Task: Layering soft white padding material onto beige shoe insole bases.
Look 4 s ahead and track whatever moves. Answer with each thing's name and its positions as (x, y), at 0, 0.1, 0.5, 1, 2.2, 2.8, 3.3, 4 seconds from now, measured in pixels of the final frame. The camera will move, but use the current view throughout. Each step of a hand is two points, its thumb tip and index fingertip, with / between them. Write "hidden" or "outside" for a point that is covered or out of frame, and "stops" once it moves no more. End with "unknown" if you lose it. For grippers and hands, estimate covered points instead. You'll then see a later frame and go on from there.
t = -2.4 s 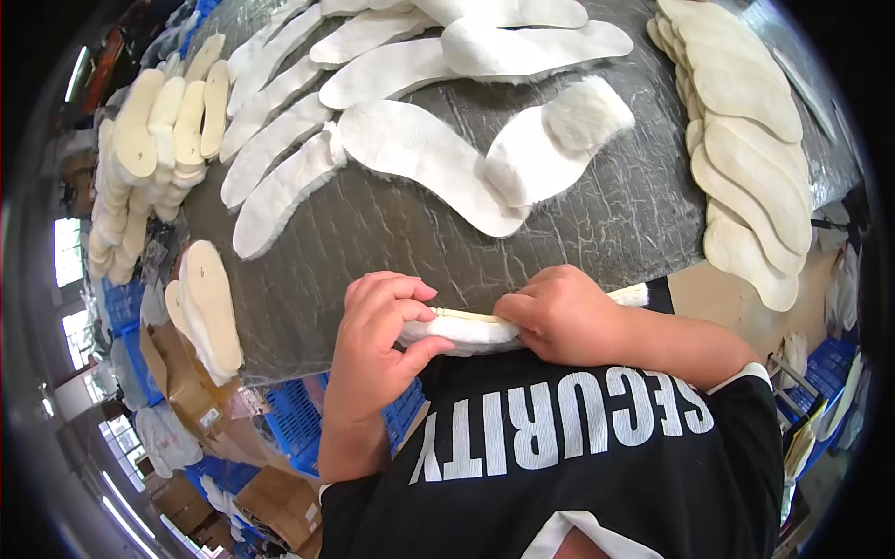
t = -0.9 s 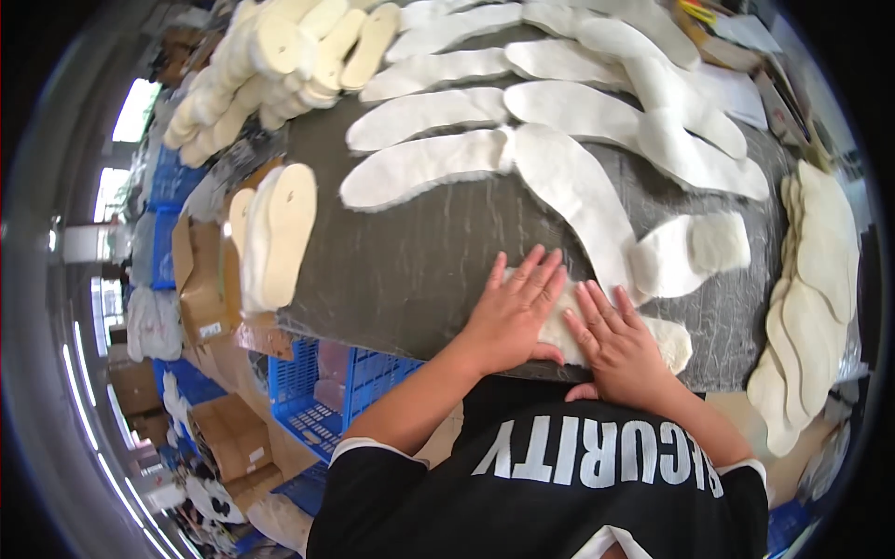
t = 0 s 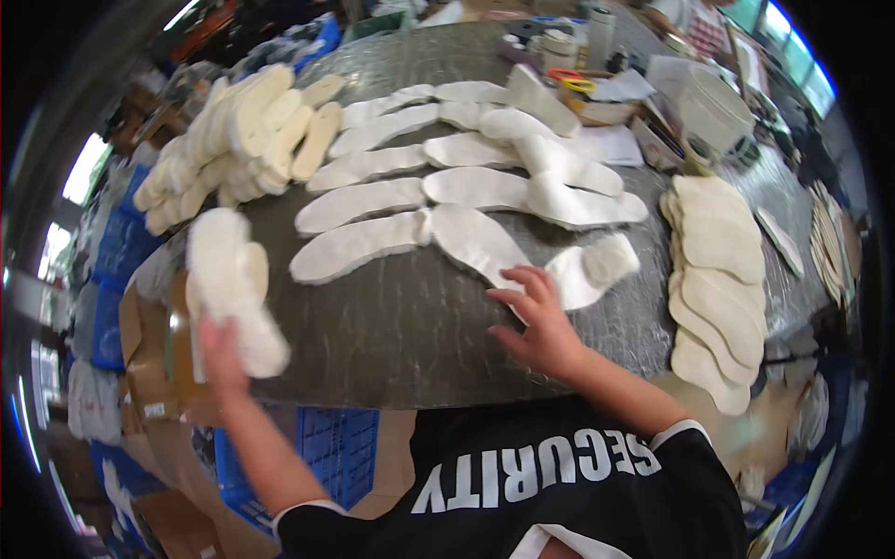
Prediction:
fleece-padded beige insole: (231, 291) (197, 291) (225, 285) stops
white fleece insole padding: (585, 273) (585, 273) (576, 274) (649, 281) (614, 322) (611, 321) (572, 358) (553, 314)
white fleece insole padding: (478, 245) (478, 245) (495, 259) (484, 231) (486, 240) (509, 243) stops
left hand: (229, 321)/(211, 300) (184, 329)/(170, 318) (510, 308)/(510, 276) (507, 263)/(508, 239) (539, 245)/(523, 255) (590, 339)/(587, 327) (560, 373)/(563, 356) (484, 366)/(497, 346)
right hand: (495, 335)/(491, 293) (543, 323)/(545, 284) (618, 276)/(615, 254) (680, 285)/(682, 265) (654, 300)/(642, 279) (650, 301)/(640, 276) (628, 323)/(630, 314) (631, 266)/(620, 244)

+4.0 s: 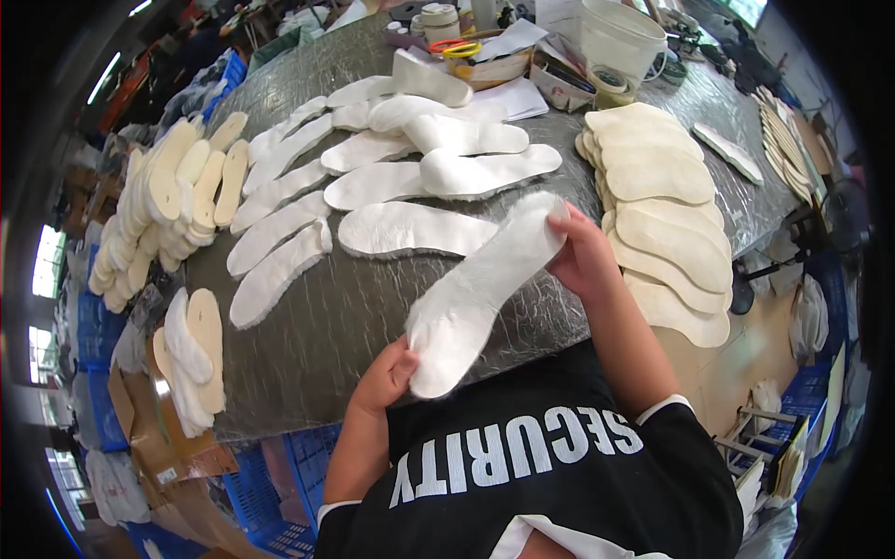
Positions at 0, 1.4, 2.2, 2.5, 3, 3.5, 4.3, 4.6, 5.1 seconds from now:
white fleece insole padding: (478, 291) (453, 331) (478, 321) stops
beige insole base marked 6: (673, 245) (673, 245) (673, 245) (673, 245) (673, 245) (673, 254) (677, 254) (683, 244) (708, 158)
left hand: (417, 359)/(433, 335) (359, 386)/(359, 369) (379, 371)/(380, 365) (327, 350)/(325, 359) (621, 255)/(626, 247) (600, 247)/(606, 241) (601, 239)/(611, 222) (623, 184)/(618, 184) (658, 99)/(658, 101)
right hand: (548, 220)/(533, 201) (516, 315)/(504, 281) (545, 316)/(556, 290) (606, 316)/(623, 303) (648, 286)/(657, 277) (625, 298)/(640, 274) (622, 294)/(635, 273) (620, 299)/(635, 276) (625, 274)/(636, 267)

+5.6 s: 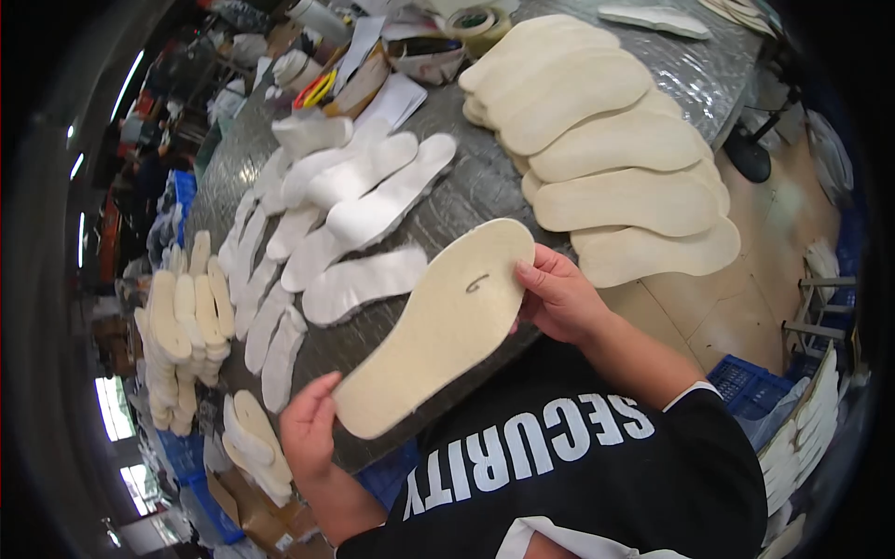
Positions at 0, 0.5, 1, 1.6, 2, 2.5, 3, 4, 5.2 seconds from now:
white fleece insole padding: (439, 344) (439, 344) (487, 321) (489, 337) (486, 339) (485, 336) (481, 337) (481, 332) (449, 343)
beige insole base marked 6: (436, 324) (388, 370) (438, 337) (447, 327) (448, 326) (453, 324) (453, 325) (454, 323) (457, 343)
left hand: (327, 398)/(332, 382) (404, 430)/(352, 377) (422, 401)/(407, 354) (424, 398)/(413, 345) (425, 396)/(415, 346) (427, 389)/(419, 339) (428, 387)/(417, 339) (436, 383)/(421, 334) (443, 383)/(430, 357)
right hand: (520, 264)/(494, 262) (423, 359)/(411, 326) (507, 301)/(488, 293) (504, 308)/(484, 302) (503, 309)/(481, 302) (503, 350)/(489, 333) (514, 365)/(488, 344) (502, 370)/(488, 345) (507, 317)/(477, 283)

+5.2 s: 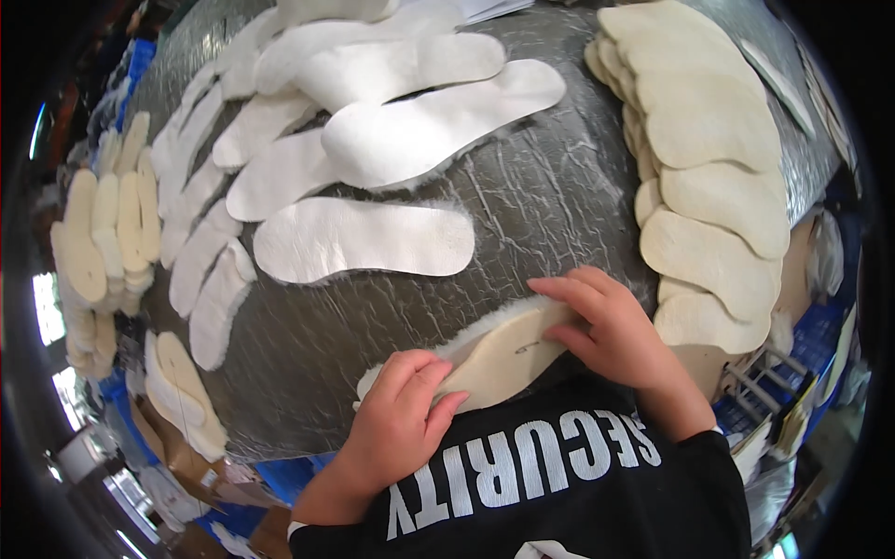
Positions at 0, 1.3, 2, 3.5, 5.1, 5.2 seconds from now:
white fleece insole padding: (461, 340) (480, 351) (495, 334) (505, 335) (436, 325) (440, 325)
beige insole base marked 6: (492, 363) (523, 382) (527, 368) (507, 368) (489, 352) (489, 354)
left hand: (455, 402)/(447, 368) (494, 407)/(492, 377) (497, 370)/(495, 360) (482, 361)/(466, 359) (401, 332)/(414, 336) (415, 337)/(421, 338)
right hand: (556, 339)/(536, 288) (516, 333)/(529, 337) (519, 322)/(520, 333) (550, 362)/(532, 326) (468, 330)/(468, 314) (475, 330)/(472, 314)

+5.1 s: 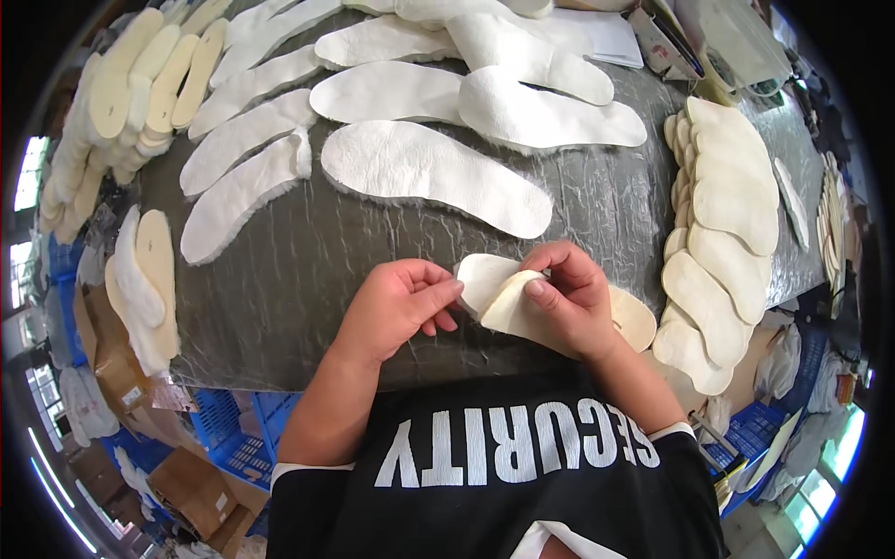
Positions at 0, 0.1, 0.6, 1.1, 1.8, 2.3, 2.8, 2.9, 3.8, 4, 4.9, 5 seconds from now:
white fleece insole padding: (489, 279) (491, 281) (485, 282) (489, 290) (491, 290) (499, 304) (496, 329) (498, 322) (499, 311) (492, 311) (499, 309) (498, 315)
beige insole base marked 6: (538, 314) (538, 316) (546, 317) (547, 320) (550, 323) (534, 336) (538, 338) (537, 337) (529, 324) (526, 329) (530, 353) (530, 355)
left hand: (448, 278)/(454, 287) (456, 288)/(456, 292) (465, 298)/(465, 298) (482, 313)/(470, 315) (487, 311)/(477, 316) (446, 314)/(466, 319) (483, 322)/(474, 328) (482, 320)/(472, 325) (476, 340)/(465, 320) (470, 338)/(456, 318) (486, 340)/(493, 323) (484, 342)/(490, 328)
right hand: (527, 289)/(528, 276) (533, 290)/(532, 277) (519, 278)/(521, 270) (521, 278)/(523, 273) (520, 282)/(525, 274) (512, 316)/(533, 295) (491, 353)/(514, 336) (492, 349)/(514, 333) (494, 355)/(509, 306) (504, 356)/(510, 308) (522, 326)/(519, 328) (519, 329)/(516, 330)

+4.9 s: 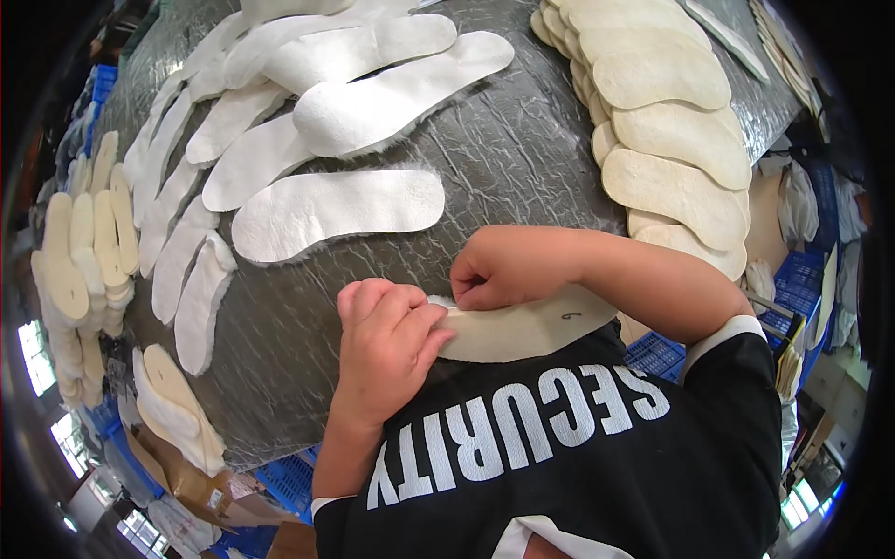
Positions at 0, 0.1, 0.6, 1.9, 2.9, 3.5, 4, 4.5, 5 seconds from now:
white fleece insole padding: (442, 302) (445, 308) (447, 316) (452, 319) (459, 332) (458, 330) (469, 313) (460, 348) (474, 335)
beige insole base marked 6: (492, 331) (494, 333) (493, 339) (493, 343) (492, 349) (487, 350) (489, 337) (455, 319) (456, 301)
left hand: (443, 336)/(436, 321) (442, 339)/(435, 327) (450, 345)/(442, 336) (448, 346)/(439, 340) (447, 350)/(441, 350) (447, 347)/(433, 350) (463, 349)/(454, 323) (415, 294)/(429, 307) (425, 353)/(419, 328)
right hand: (473, 308)/(475, 309) (472, 311)/(474, 312) (464, 318)/(462, 312) (493, 345)/(479, 319) (481, 346)/(473, 321) (480, 345)/(478, 326) (500, 332)/(493, 306) (501, 330)/(461, 294) (509, 337)/(470, 305)

